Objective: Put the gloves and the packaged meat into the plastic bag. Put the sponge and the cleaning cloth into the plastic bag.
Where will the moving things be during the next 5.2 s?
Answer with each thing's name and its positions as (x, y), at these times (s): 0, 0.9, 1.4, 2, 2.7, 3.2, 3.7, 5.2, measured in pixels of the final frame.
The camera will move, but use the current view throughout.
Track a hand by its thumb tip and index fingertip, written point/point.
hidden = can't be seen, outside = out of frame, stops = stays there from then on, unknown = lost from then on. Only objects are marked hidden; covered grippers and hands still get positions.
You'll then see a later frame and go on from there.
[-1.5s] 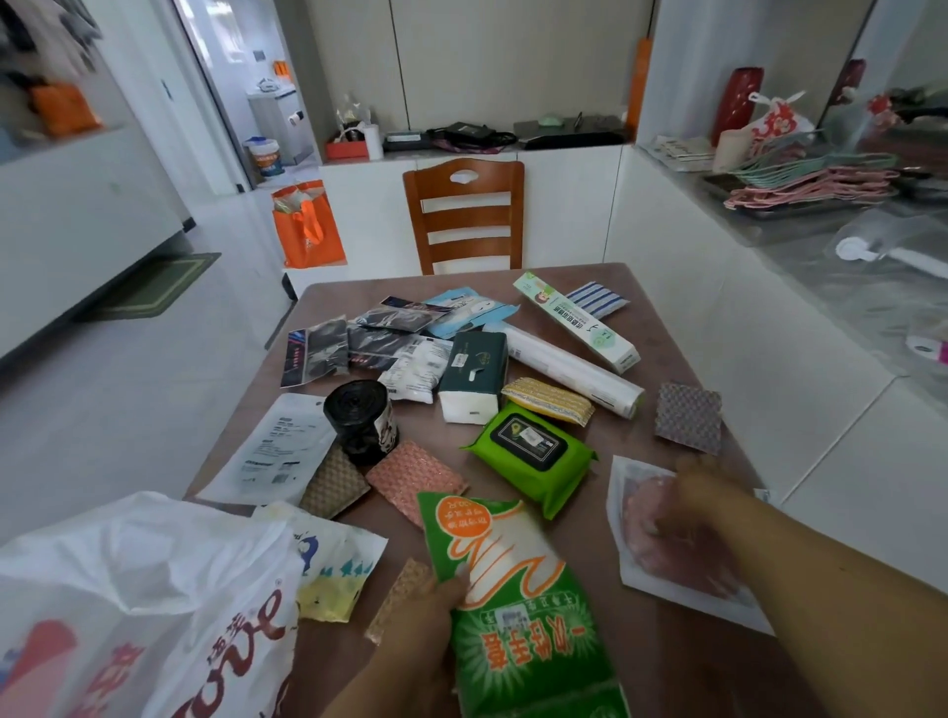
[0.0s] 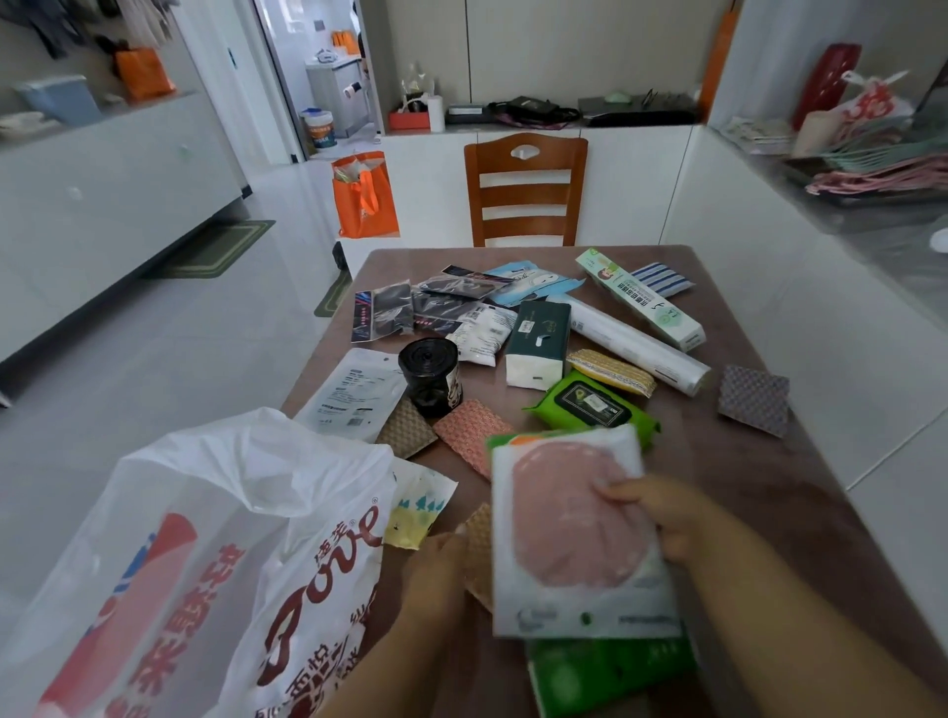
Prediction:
green pack of disposable gloves: (600, 651) outside outside (326, 621) (184, 682) (213, 684) (213, 684) hidden
white packet with pink round contents: (578, 530) (437, 526) (314, 653) (319, 533) (246, 566) (227, 581) stops
white plastic shopping bag: (207, 570) (159, 620) (172, 623) (197, 637) (249, 616) (271, 467) stops
pink sponge: (472, 434) (472, 434) (472, 434) (472, 434) (472, 434) (472, 434) (473, 442) (276, 377)
flat white printed packet: (353, 395) (353, 395) (353, 395) (353, 395) (353, 395) (353, 395) (353, 395) (345, 359)
brown sponge: (406, 429) (406, 429) (406, 429) (406, 429) (406, 429) (406, 429) hidden (370, 377)
left hand: (469, 530)/(483, 541) (272, 508)/(299, 529) (171, 519)/(240, 548) (155, 550)/(204, 554) (168, 516)/(184, 532) (176, 441)/(165, 434) (404, 385)/(416, 391) (269, 367)/(275, 360)
right hand: (587, 501)/(581, 507) (444, 495)/(434, 469) (308, 584)/(330, 570) (344, 514)/(350, 514) (273, 524)/(289, 522) (437, 429)/(445, 437) (470, 443)/(516, 416) (358, 389)/(369, 397)

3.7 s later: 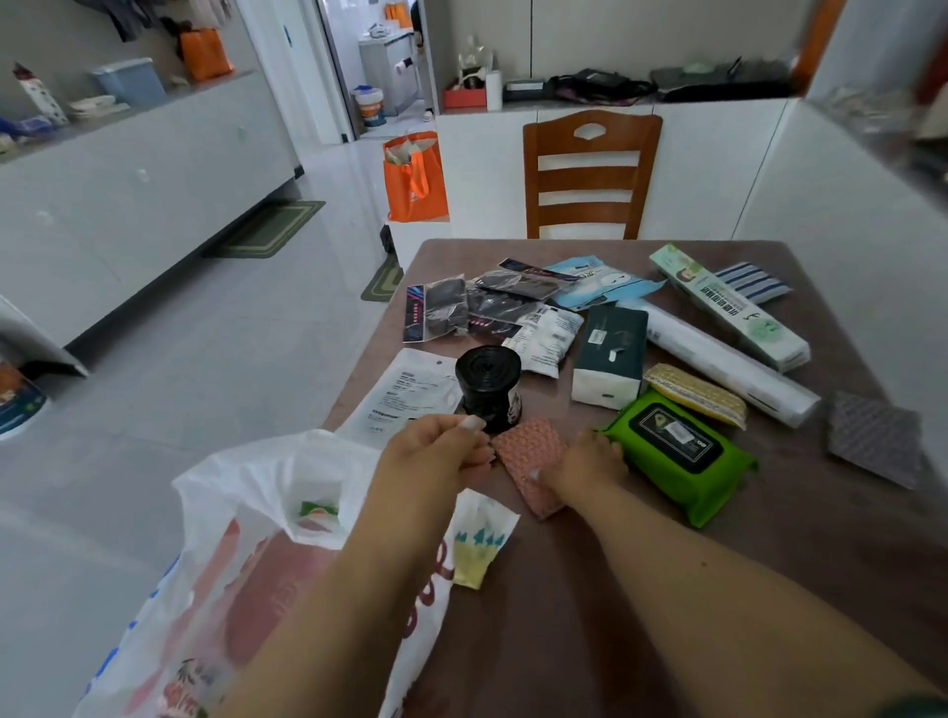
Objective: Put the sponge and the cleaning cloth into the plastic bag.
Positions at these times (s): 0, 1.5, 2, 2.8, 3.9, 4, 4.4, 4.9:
pink sponge: (533, 463) (325, 387) (436, 393) hidden hidden hidden hidden hidden
flat white printed packet: (403, 397) (398, 366) (580, 347) (579, 423) (595, 441) (591, 437) (631, 424) (699, 433)
brown sponge: hidden (425, 389) (658, 260) (601, 427) (600, 449) (590, 451) (601, 453) (661, 445)
yellow striped sponge: (695, 394) (695, 394) (695, 394) (695, 394) (650, 397) (638, 400) (643, 413) (716, 430)
left hand: (474, 422)/(488, 431) (323, 382)/(329, 375) (419, 373)/(428, 374) (543, 413)/(551, 422) (586, 408)/(577, 412) (590, 411)/(580, 414) (640, 427)/(644, 423) (706, 432)/(702, 423)
right hand: (532, 467)/(582, 438) (413, 402)/(424, 411) (647, 302)/(661, 286) (630, 386)/(649, 421) (673, 418)/(668, 433) (654, 418)/(659, 441) (658, 443)/(670, 446) (867, 425)/(925, 455)

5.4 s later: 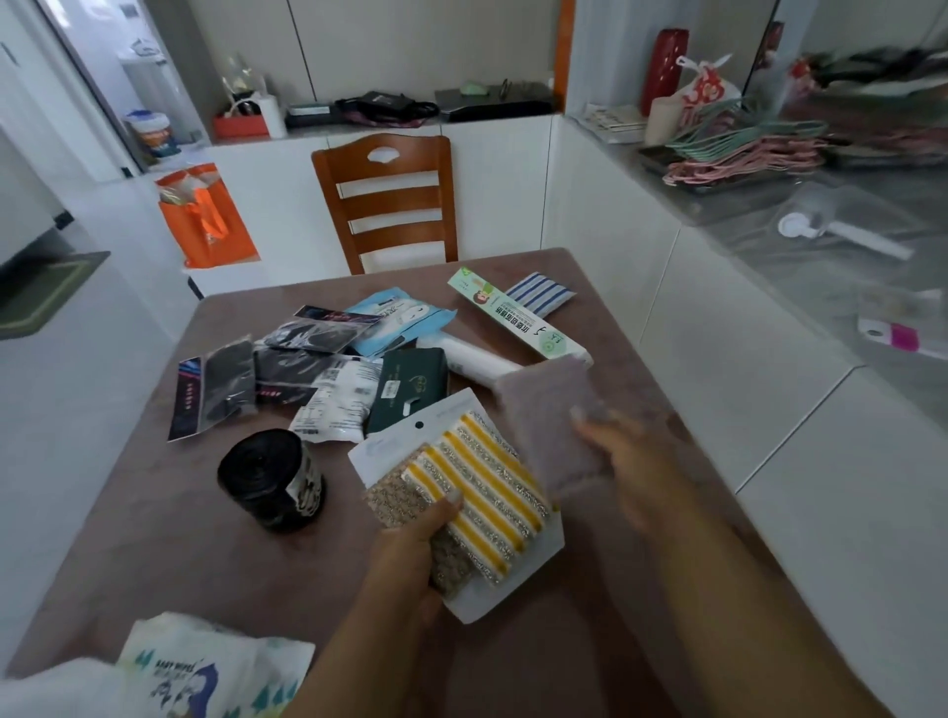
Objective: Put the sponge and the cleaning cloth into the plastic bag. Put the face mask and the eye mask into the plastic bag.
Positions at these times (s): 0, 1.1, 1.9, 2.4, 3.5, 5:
white plastic shopping bag: (59, 693) (59, 693) (59, 693) outside outside hidden
flat white printed packet: (456, 503) (422, 608) outside outside hidden hidden
brown sponge: (418, 521) (342, 581) outside outside hidden hidden
yellow striped sponge: (478, 493) (407, 545) outside outside hidden hidden
gray sponge: (554, 425) (451, 625) outside outside hidden hidden
light blue packet: (400, 318) (400, 318) (400, 318) (400, 318) (400, 318) (392, 338)
left hand: (468, 503)/(462, 490) (422, 572)/(426, 553) outside outside outside/(72, 520) (353, 327)/(356, 337)
right hand: (571, 410)/(565, 411) (401, 615)/(406, 578) outside outside (241, 565)/(221, 614) (410, 291)/(407, 310)

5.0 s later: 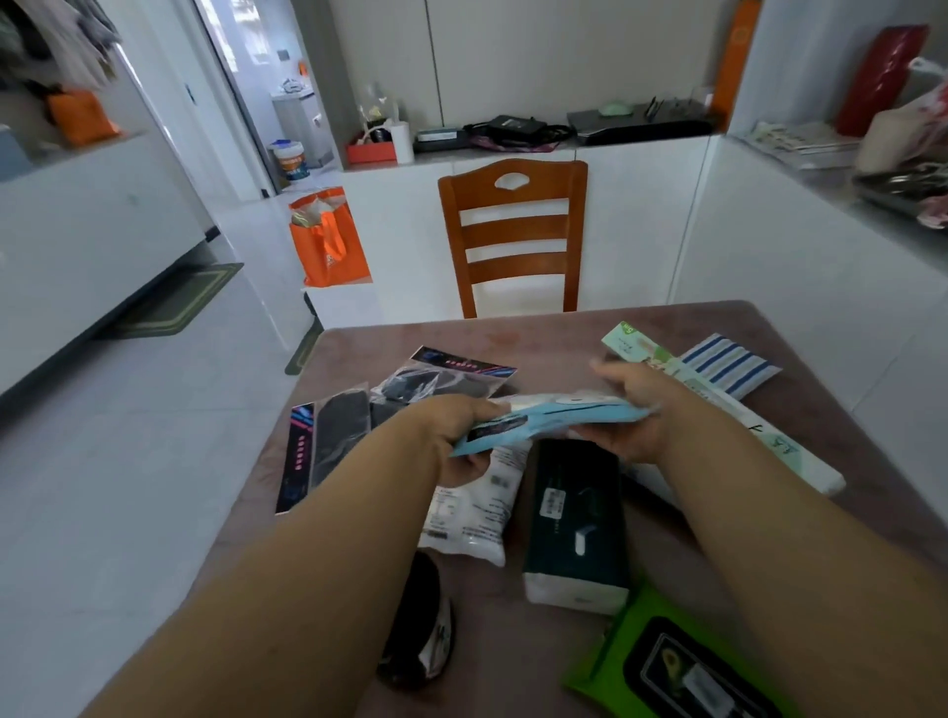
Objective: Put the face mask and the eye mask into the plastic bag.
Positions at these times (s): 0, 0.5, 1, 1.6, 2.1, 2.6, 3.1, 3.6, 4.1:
light blue packet: (548, 420) (504, 438) (493, 439) (512, 452) (560, 458) (540, 460) (573, 468) (569, 494) (592, 553)
black eye mask in clear wrapper: (323, 441) (334, 439) (352, 393) (509, 402) (547, 413) hidden hidden hidden hidden
black eye mask in clear wrapper: (441, 379) (441, 379) (441, 379) (441, 379) (445, 375) (515, 379) (569, 394) (549, 422) (562, 483)
black eye mask in clear wrapper: (411, 441) (411, 441) (411, 441) (411, 441) (411, 441) (411, 441) (416, 413) (452, 362) (551, 411)
left hand: (509, 410)/(512, 426) (331, 426)/(277, 443) (362, 380)/(369, 388) (393, 351)/(432, 403) (434, 358)/(459, 385) (432, 340)/(467, 371) (407, 398)/(416, 417) (417, 333)/(419, 335) (500, 425)/(547, 375)
right hand: (588, 369)/(579, 392) (520, 397)/(524, 397) (512, 393)/(511, 398) (518, 398)/(523, 395) (554, 397)/(563, 395) (583, 359)/(570, 376) (597, 396)/(595, 400) (579, 399)/(577, 411) (611, 455)/(596, 467)

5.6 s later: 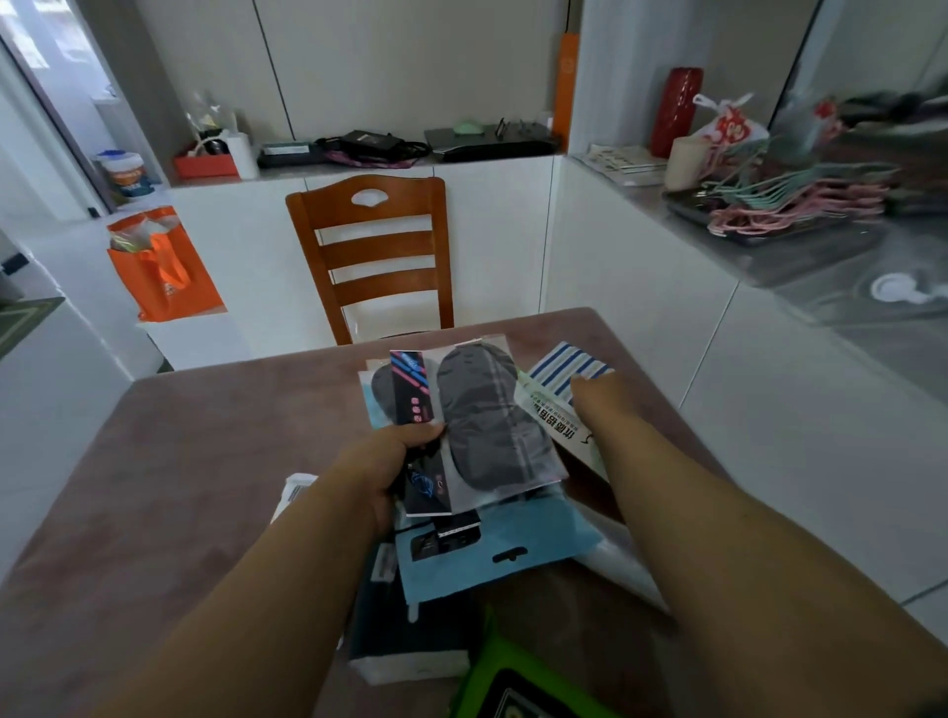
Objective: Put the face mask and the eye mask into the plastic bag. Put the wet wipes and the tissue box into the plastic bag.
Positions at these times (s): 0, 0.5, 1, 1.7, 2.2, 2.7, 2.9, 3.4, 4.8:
light blue packet: (481, 518) (491, 509) (474, 570) hidden hidden hidden hidden hidden hidden
black eye mask in clear wrapper: (471, 422) (476, 417) (420, 490) outside hidden hidden hidden hidden outside
blue and white striped sponge: (569, 372) (569, 360) (469, 430) outside hidden hidden hidden hidden hidden
left hand: (450, 432)/(450, 437) (451, 423)/(455, 424) (381, 417)/(420, 443) outside unknown
right hand: (579, 377)/(580, 388) (569, 361)/(600, 367) (481, 434)/(481, 437) outside unknown

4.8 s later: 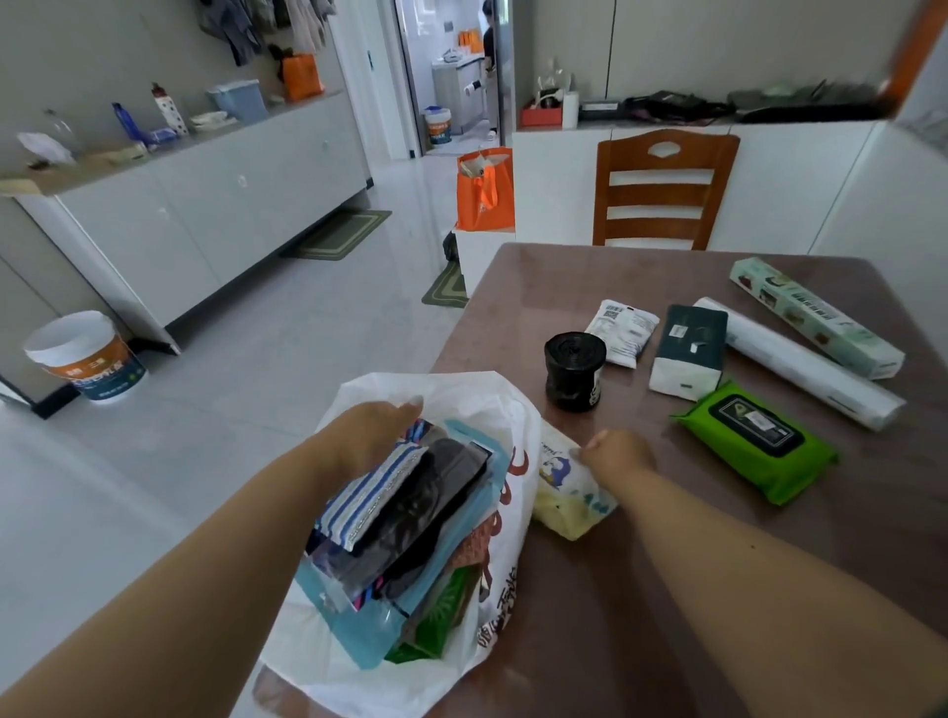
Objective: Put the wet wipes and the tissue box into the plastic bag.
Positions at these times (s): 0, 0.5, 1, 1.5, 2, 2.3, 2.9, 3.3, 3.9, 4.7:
white plastic shopping bag: (407, 548) (410, 540) (417, 527) (493, 507) (592, 486) (631, 445) stops
yellow and white baby wipes pack: (570, 481) (585, 470) (678, 443) (744, 458) (737, 478) (734, 488) (762, 425) (775, 333) (727, 308) (593, 421)
green wet wipes pack: (755, 437) (755, 437) (755, 437) (755, 437) (755, 437) (755, 437) (755, 437) (755, 437) (854, 335) (632, 334)
left hand: (414, 398)/(410, 427) (434, 396)/(446, 441) (445, 407)/(455, 449) (480, 382)/(488, 399) (576, 386)/(569, 413) (629, 330)/(639, 380) (719, 304)/(734, 326) (783, 318)/(785, 322) (706, 271)/(718, 278) (570, 311)/(606, 325)
right hand: (573, 445)/(589, 455) (585, 421)/(612, 437) (686, 395)/(696, 411) (630, 370)/(626, 370) (701, 368)/(673, 364) (711, 436)/(739, 444) (790, 386)/(791, 402) (814, 354)/(797, 365) (850, 320)/(830, 333) (642, 330)/(590, 331)

